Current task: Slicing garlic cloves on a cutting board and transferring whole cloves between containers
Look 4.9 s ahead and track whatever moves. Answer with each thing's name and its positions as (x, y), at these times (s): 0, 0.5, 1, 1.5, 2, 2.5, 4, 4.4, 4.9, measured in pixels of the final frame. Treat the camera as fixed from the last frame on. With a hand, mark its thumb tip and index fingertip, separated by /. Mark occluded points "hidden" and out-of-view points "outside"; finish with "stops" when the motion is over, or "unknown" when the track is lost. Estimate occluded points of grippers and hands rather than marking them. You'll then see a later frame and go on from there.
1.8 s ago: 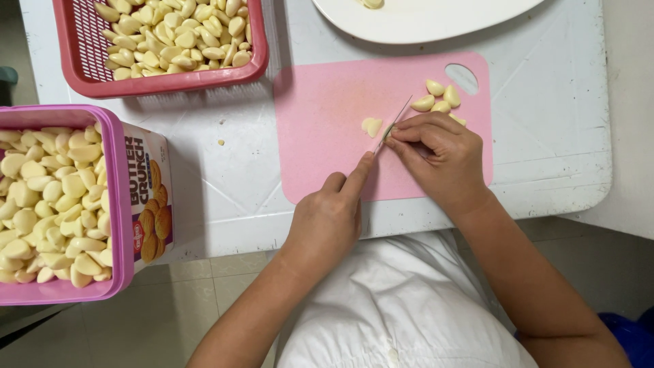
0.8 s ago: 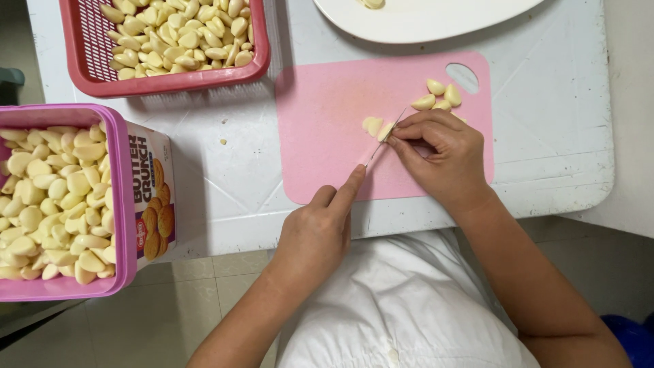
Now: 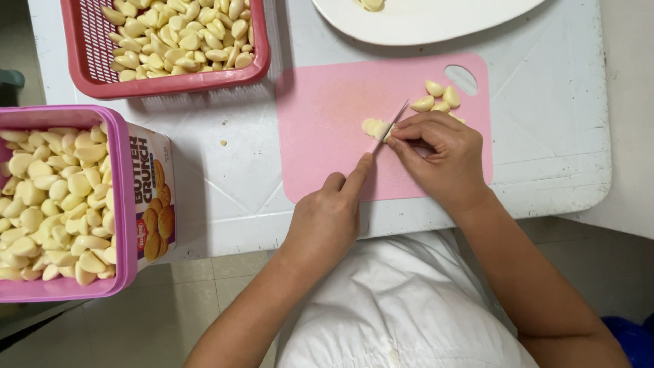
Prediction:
small kitchen knife: (386, 132) (383, 143) (383, 141) (388, 131) (381, 145) (379, 146) (377, 148) (380, 144) (388, 132)
left hand: (346, 197)/(366, 159) (344, 209)/(362, 170) (342, 206)/(363, 168) (347, 198)/(366, 160) (340, 211)/(359, 174) (340, 210)/(359, 173) (338, 206)/(356, 174) (340, 204)/(360, 169) (347, 194)/(366, 159)

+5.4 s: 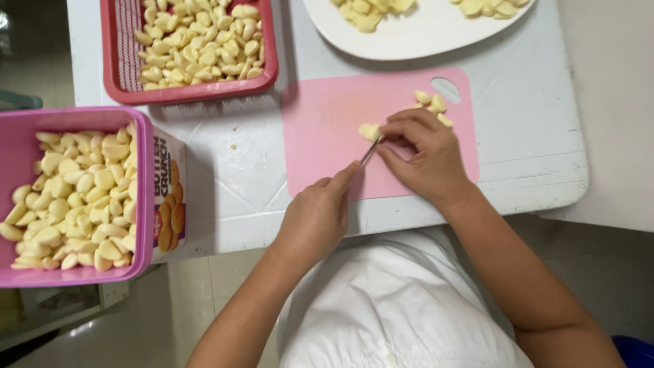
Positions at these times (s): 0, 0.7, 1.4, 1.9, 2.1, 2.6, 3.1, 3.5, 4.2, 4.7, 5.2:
small kitchen knife: (372, 149) (367, 158) (370, 155) (367, 157) (373, 157) (378, 155) (378, 146) (381, 145) (384, 145) (388, 136) (383, 144)
peeled garlic clove: (381, 137) (481, 20) (483, 25) stops
peeled garlic clove: (411, 110) (411, 110) (407, 116) (420, 176) (418, 178) (398, 147) (391, 137) stops
left hand: (341, 196)/(355, 165) (344, 188)/(346, 159) (344, 196)/(350, 162) (343, 199)/(349, 163) (346, 201)/(352, 164) (352, 200)/(358, 164) (350, 195)/(361, 167) (351, 198)/(363, 169) (351, 201)/(367, 172) (355, 195)/(372, 163) (351, 203)/(366, 171)
right hand: (382, 142)/(382, 128) (485, 28)/(479, 16) (412, 115)/(417, 112) (405, 142)/(404, 134) (413, 182)/(417, 158) (398, 154)/(400, 138) (392, 141)/(396, 130) stops

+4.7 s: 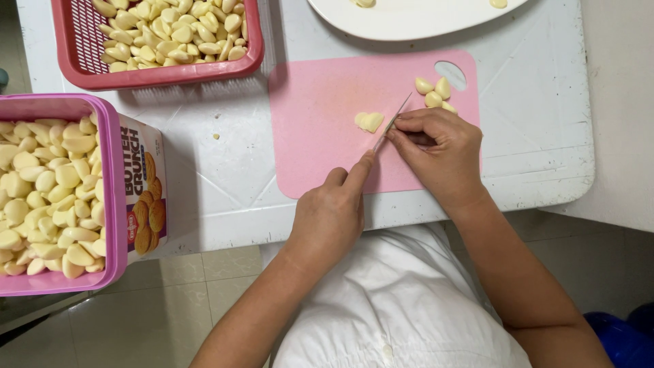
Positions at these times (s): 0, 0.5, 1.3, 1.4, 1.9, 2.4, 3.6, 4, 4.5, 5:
small kitchen knife: (387, 128) (381, 136) (377, 139) (377, 139) (381, 133) (390, 120) (382, 134) (387, 127) (384, 132) (378, 141)
left hand: (350, 192)/(369, 157) (345, 200)/(363, 165) (344, 199)/(358, 169) (344, 197)/(358, 168) (348, 192)/(363, 162) (357, 182)/(372, 148) (349, 197)/(363, 165) (352, 190)/(369, 155) (348, 198)/(365, 160) (345, 205)/(360, 170)

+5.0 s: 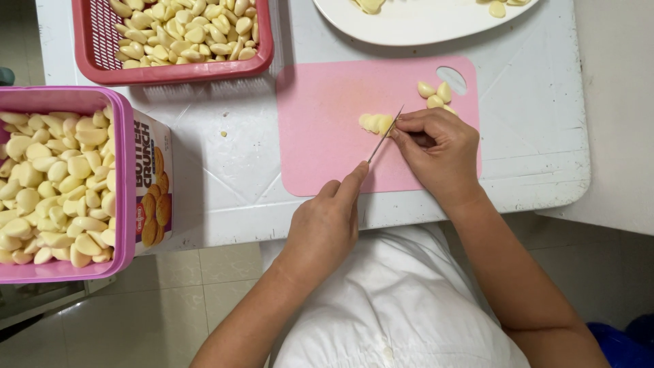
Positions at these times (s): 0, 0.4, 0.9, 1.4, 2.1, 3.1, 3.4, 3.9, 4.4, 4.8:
small kitchen knife: (381, 140) (384, 136) (391, 126) (388, 131) (382, 143) (390, 127) (378, 147) (382, 145) (389, 133) (396, 118)
left hand: (348, 202)/(363, 167) (351, 197)/(366, 165) (356, 189)/(373, 154) (353, 196)/(370, 158) (349, 203)/(365, 168) (356, 191)/(373, 154) (344, 207)/(359, 171) (348, 208)/(363, 174) (356, 197)/(371, 161) (361, 185)/(379, 145)

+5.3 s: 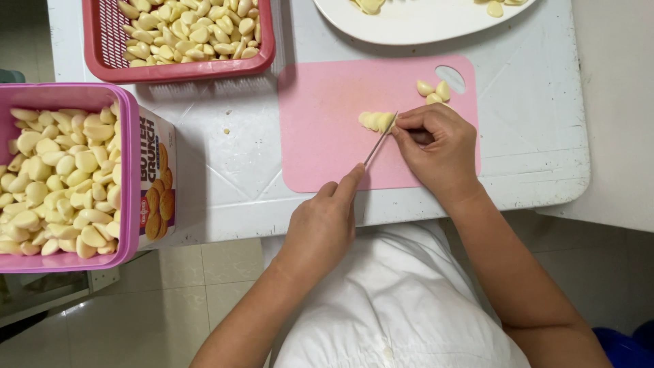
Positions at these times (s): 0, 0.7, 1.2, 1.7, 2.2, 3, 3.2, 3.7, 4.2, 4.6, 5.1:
small kitchen knife: (378, 143) (383, 137) (391, 125) (378, 145) (380, 144) (391, 124) (392, 121) (373, 150) stops
peeled garlic clove: (393, 124) (392, 123) (393, 123) (394, 123) (394, 123) (393, 123) (392, 123) (384, 135) outside hidden hidden
peeled garlic clove: (443, 91) (443, 91) (443, 91) (443, 91) (443, 91) (443, 91) (443, 91) (443, 91) (443, 91) (443, 91) (431, 100)
left hand: (343, 204)/(359, 169) (349, 200)/(365, 166) (358, 187)/(373, 151) (344, 206)/(360, 169) (344, 206)/(360, 172) (358, 185)/(373, 150) (360, 185)/(375, 149) (348, 191)/(362, 164) (350, 190)/(356, 159) stops
right hand: (396, 126)/(399, 121) (396, 126)/(398, 120) (396, 126)/(398, 120) (396, 126)/(399, 122) (397, 127)/(400, 122) (397, 128)/(399, 122) (397, 128)/(399, 120) (389, 138)/(388, 139) outside (458, 88)/(436, 73) (435, 115)/(429, 84)

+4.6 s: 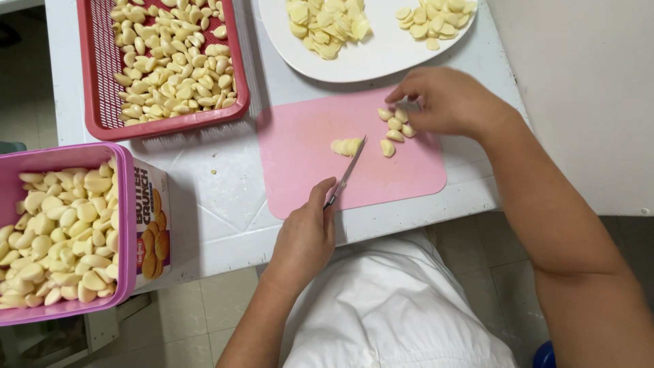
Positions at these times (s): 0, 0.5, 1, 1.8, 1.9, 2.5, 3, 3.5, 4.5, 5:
small kitchen knife: (346, 174) (342, 176) (340, 173) (347, 170) (347, 170) (350, 164) (352, 158) (354, 157) (350, 158) (349, 165)
peeled garlic clove: (402, 116) (390, 124) (363, 152) stops
left hand: (329, 212)/(333, 183) (326, 213)/(329, 181) (325, 211)/(325, 180) (327, 224)/(334, 192) (328, 223)/(335, 192) (330, 222)/(338, 189) (331, 216)/(339, 181) (331, 217)/(340, 181) (328, 218)/(337, 180) (326, 226)/(335, 190)
right hand: (411, 112)/(391, 102) (393, 137)/(384, 111) (363, 160)/(360, 145) (358, 155)/(361, 146) stops

